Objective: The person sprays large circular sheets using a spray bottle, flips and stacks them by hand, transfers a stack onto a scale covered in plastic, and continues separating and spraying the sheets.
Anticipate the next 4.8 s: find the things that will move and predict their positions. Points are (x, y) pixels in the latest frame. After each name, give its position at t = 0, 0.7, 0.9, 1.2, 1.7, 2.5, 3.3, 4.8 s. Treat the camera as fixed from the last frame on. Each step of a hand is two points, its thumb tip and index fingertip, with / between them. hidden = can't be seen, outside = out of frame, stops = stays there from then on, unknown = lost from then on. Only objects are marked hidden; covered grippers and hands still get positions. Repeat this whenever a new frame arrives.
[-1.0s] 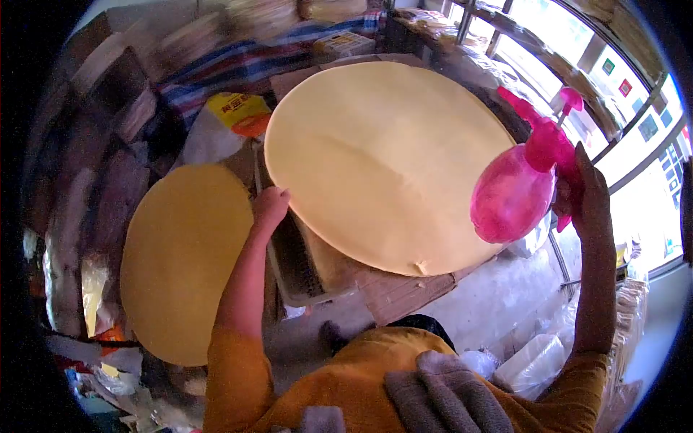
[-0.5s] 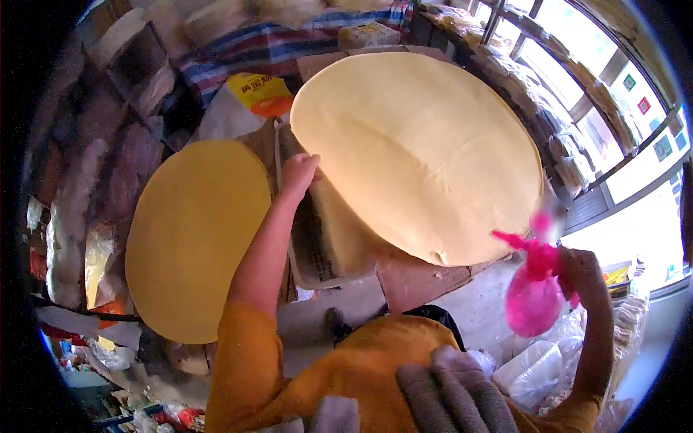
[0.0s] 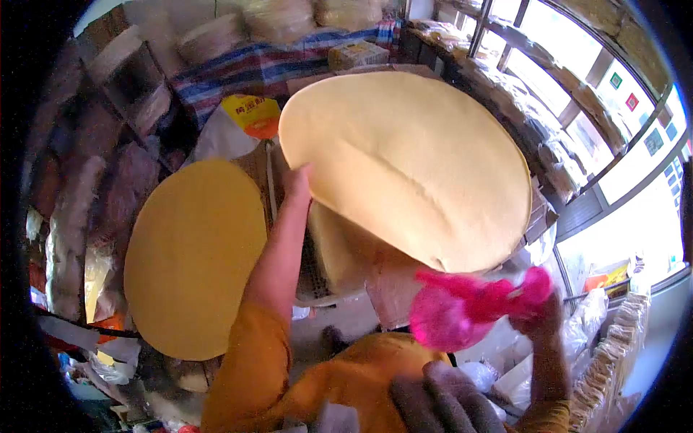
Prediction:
pink spray bottle: (468, 306) (433, 312) (427, 303) (411, 313) (421, 304) stops
large round yellow sheet: (409, 170) (396, 157) (403, 158) (390, 156) (382, 155) (386, 155) (381, 158) (408, 122)
large round yellow sheet: hidden hidden hidden hidden hidden hidden (370, 232) (376, 187)
left hand: (308, 164)/(307, 161) (346, 239)/(340, 231) (343, 226)/(343, 217) (334, 204)/(338, 197) (342, 213)/(349, 212) (352, 218)/(353, 221) (350, 228)/(351, 223) (377, 203)/(356, 179)
right hand: (531, 300)/(517, 296) (519, 315)/(489, 313) (494, 312)/(474, 312) (470, 325)/(452, 324) (434, 268)/(433, 263) (366, 215)/(368, 212) (366, 201)/(371, 200) (428, 115)/(416, 107)

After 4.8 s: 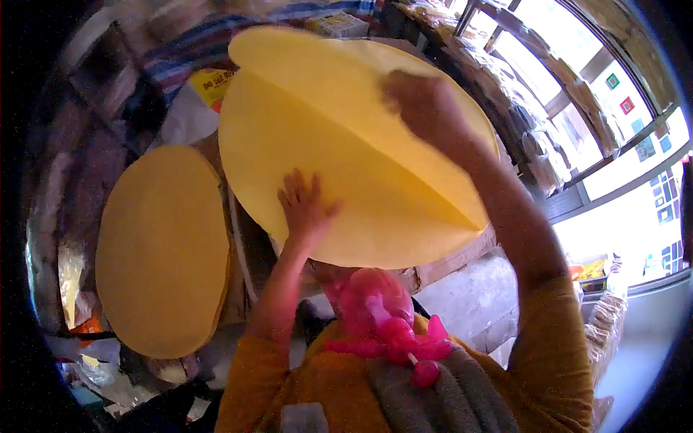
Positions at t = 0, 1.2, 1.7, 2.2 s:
large round yellow sheet: (374, 114) (378, 98) (378, 96) (418, 9)
large round yellow sheet: (336, 184) (339, 182) (340, 181) (363, 147)
left hand: (337, 202)/(314, 174) (450, 242)/(470, 224) (416, 193)/(424, 177) (351, 155)/(340, 133)
right hand: (400, 106)/(384, 94) (382, 78)/(384, 73) (388, 62)/(380, 53) unknown

